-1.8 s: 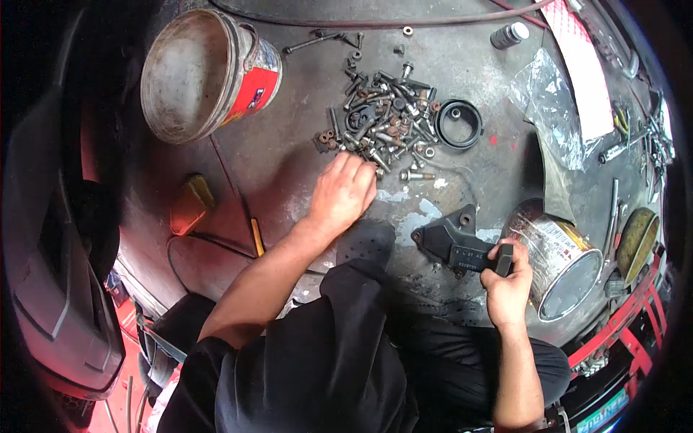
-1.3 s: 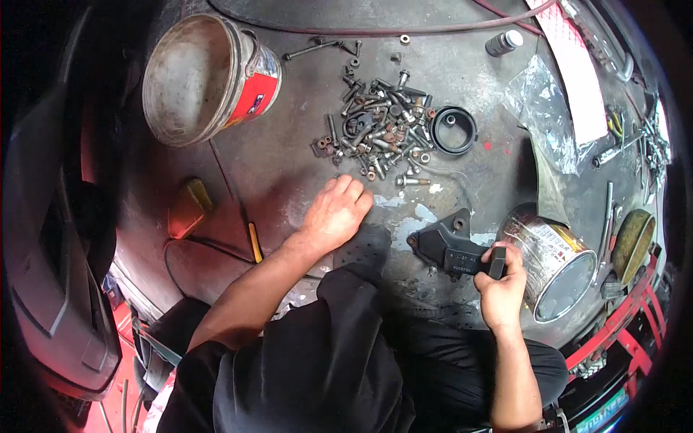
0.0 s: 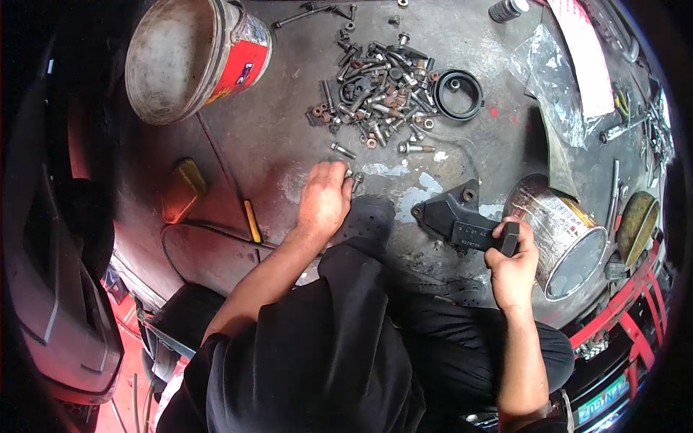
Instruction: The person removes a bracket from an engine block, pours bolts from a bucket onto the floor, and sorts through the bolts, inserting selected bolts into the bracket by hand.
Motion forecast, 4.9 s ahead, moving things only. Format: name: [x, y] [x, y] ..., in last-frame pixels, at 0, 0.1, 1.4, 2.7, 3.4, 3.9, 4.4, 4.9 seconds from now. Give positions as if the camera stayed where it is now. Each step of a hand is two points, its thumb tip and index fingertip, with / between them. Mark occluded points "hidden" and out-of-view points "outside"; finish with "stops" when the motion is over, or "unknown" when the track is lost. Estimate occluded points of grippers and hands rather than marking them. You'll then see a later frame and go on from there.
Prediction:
black engine mount bracket: [462, 223] [462, 223] [457, 220] [512, 197] [516, 195] [516, 197] [515, 193] [510, 204]
left hand: [349, 183]/[344, 171] [347, 181]/[340, 171] [280, 134]/[268, 113] [311, 201]/[306, 207] [368, 139]/[359, 92] [379, 137]/[394, 106] [400, 144]/[410, 71] [366, 116]/[348, 51]
right hand: [491, 256]/[499, 238] [492, 255]/[499, 238] [486, 262]/[491, 242] [530, 244]/[538, 222] [533, 242]/[542, 222] [533, 245]/[541, 226] [533, 243]/[541, 223] [527, 264]/[531, 232]

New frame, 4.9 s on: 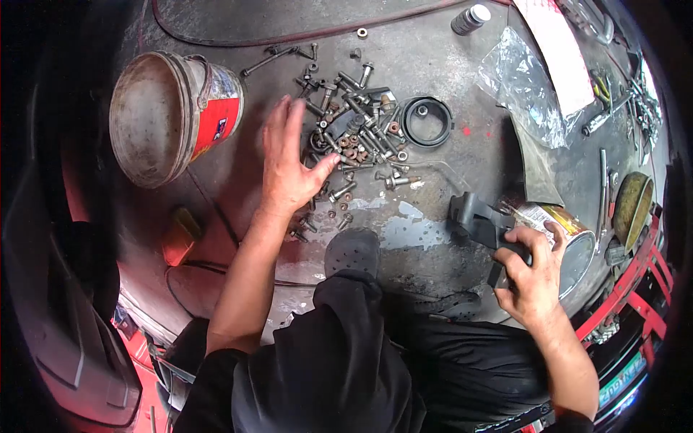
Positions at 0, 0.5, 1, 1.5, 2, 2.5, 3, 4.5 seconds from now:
pile of bolts and nuts: [352, 128] [351, 135] [339, 147] [346, 147] [351, 142] [337, 153] stops
left hand: [336, 159]/[309, 101] [345, 149]/[346, 126] [273, 191]/[262, 173] [337, 171]/[338, 132] [341, 164]/[340, 129] [398, 261]/[399, 225] [188, 177]/[164, 170] [168, 182]/[162, 167]
right hand: [506, 282]/[506, 253] [518, 266]/[522, 238] [520, 260]/[526, 235] stops

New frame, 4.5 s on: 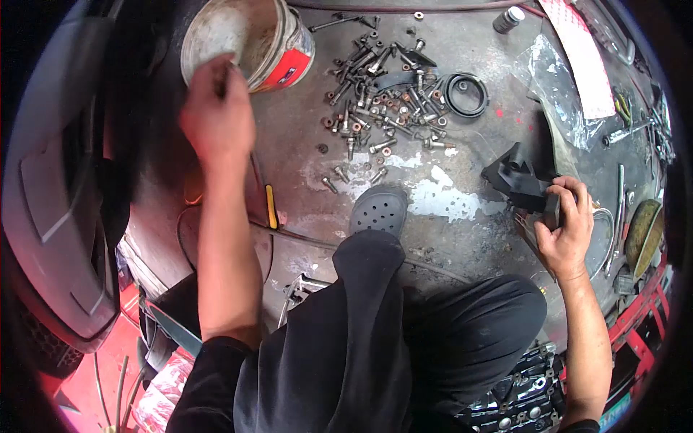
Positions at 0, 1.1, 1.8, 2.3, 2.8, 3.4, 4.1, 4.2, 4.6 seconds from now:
flat black angled metal bracket: [397, 79] [397, 79] [397, 79] [397, 79] [397, 79] [397, 79] [428, 23] [426, 11] outside
left hand: [238, 71]/[234, 60] [336, 109]/[343, 108] [370, 65]/[360, 57] [377, 55]/[367, 46] [346, 49]/[328, 43] [249, 49]/[249, 39] [404, 20]/[395, 17] [396, 17]/[390, 10] [209, 21]/[200, 22]

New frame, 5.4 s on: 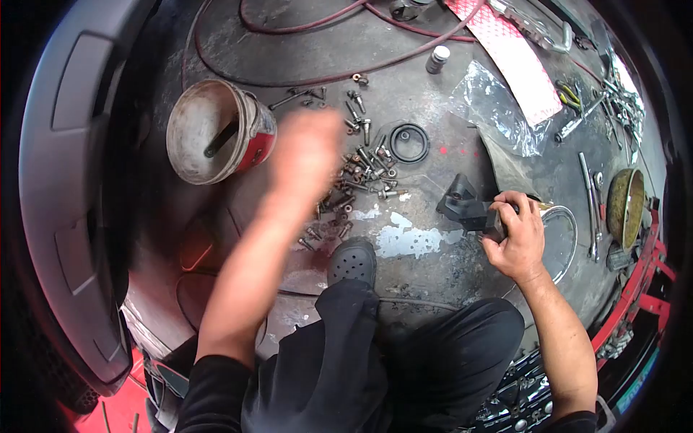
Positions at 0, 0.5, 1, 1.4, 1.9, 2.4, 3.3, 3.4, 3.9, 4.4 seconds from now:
black rubber ring with metal clamp: [408, 143] [403, 142] [277, 147] [287, 151] [256, 145] [265, 147] [312, 159] [323, 171] [362, 204] [357, 216]
left hand: [318, 127]/[319, 113] [402, 167]/[399, 162] [265, 172]/[276, 167] [268, 174]/[283, 169] [244, 175]/[254, 161] [263, 183]/[263, 163] [287, 196]/[297, 172] [301, 198]/[308, 178] [350, 222]/[354, 215] [353, 205]/[354, 214]

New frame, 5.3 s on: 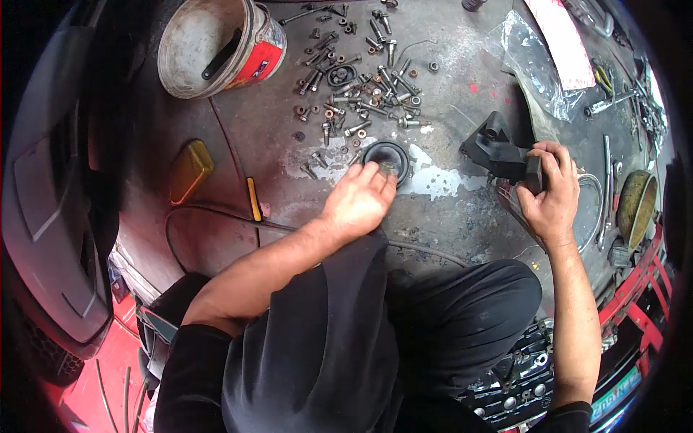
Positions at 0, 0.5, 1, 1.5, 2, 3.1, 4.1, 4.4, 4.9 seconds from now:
black rubber ring with metal clamp: [386, 163] [385, 179] [386, 189] [386, 189] [387, 189] [372, 167] [343, 190] [364, 190] [367, 180]
left hand: [383, 197]/[392, 180] [377, 211]/[395, 194] [368, 185]/[356, 183] [302, 163]/[298, 158] [387, 188]/[357, 176] [361, 173]/[356, 160] [362, 179]/[374, 173] [352, 171]/[360, 157] [353, 173]/[348, 155]

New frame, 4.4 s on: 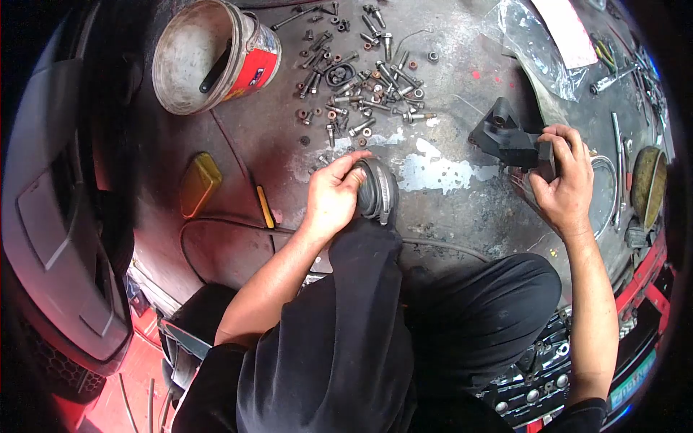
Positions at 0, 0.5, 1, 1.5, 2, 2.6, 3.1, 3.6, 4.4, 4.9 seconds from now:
black rubber ring with metal clamp: [374, 189] [375, 180] [377, 176] [380, 177] [378, 172] [171, 71] [213, 78] stops
small black oval plastic part: [340, 75] [340, 75] [340, 75] [340, 75] [340, 75] [340, 75] [340, 75] [340, 75] [339, 76] [312, 61]
left hand: [360, 172]/[366, 157] [361, 174]/[354, 156] [362, 179]/[357, 160] [363, 183]/[361, 167] [361, 172]/[362, 164] [158, 79]/[145, 74] [188, 74]/[173, 65] [294, 138]/[283, 126] [333, 83]/[320, 79] [309, 75]/[297, 71]

